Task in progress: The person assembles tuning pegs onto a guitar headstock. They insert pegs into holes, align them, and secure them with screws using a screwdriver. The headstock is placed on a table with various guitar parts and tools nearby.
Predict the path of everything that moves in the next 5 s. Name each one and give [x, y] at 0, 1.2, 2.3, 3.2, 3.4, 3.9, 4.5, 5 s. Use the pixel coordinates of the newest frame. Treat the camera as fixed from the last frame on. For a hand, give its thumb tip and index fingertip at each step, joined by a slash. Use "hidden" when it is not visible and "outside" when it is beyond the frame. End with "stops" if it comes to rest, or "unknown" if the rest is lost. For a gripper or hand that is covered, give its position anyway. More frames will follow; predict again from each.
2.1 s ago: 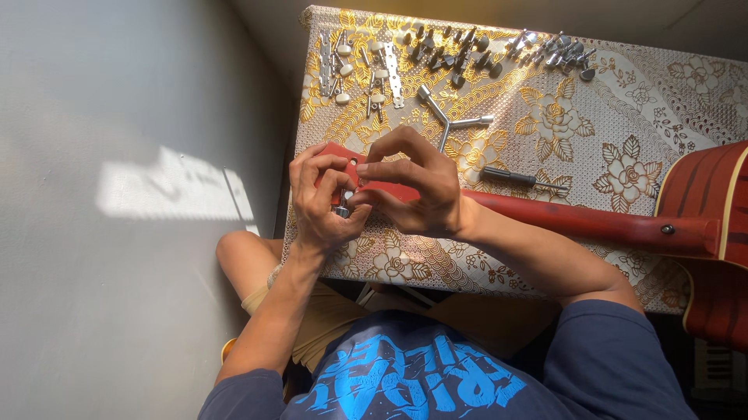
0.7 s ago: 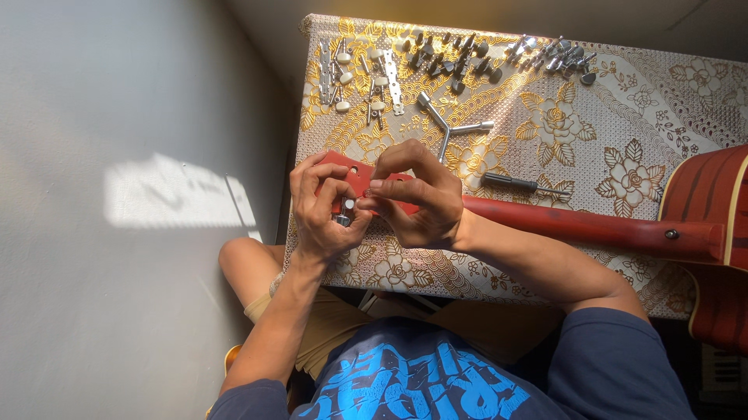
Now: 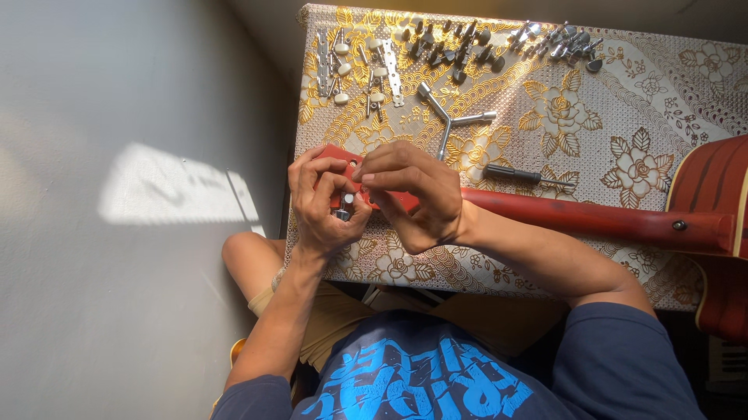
small red-handled screwdriver: hidden [366, 190] [370, 192] [372, 192] [374, 199] [431, 176] [475, 159] [475, 159]
left hand: [356, 196]/[349, 196] [357, 196]/[349, 197] [357, 198]/[348, 197] [360, 196]/[348, 197] [359, 199]/[348, 198] [361, 199]/[348, 193] [354, 223]/[347, 190] [357, 225]/[348, 190]
right hand: [364, 191]/[357, 185] [382, 185]/[359, 185] [370, 189]/[373, 176] [370, 191]/[365, 180] [375, 202]/[369, 182] [433, 148]/[439, 153] [399, 188]/[405, 190] [356, 202]/[356, 192]

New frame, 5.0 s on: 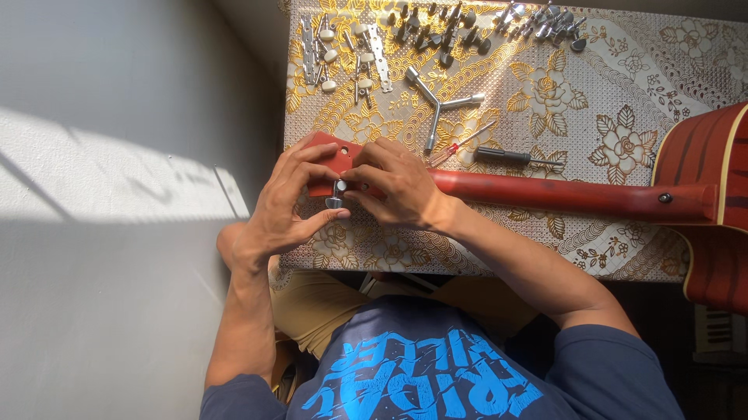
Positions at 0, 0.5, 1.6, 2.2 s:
chrome tuning peg: [338, 194] [338, 193] [606, 30] [616, 28]
left hand: [349, 212]/[339, 177] [348, 214]/[340, 177] [360, 191]/[341, 151] [338, 175]/[343, 153]
right hand: [347, 190]/[346, 179] [351, 184]/[350, 181] [608, 26]/[600, 35] [623, 12]/[639, 12]

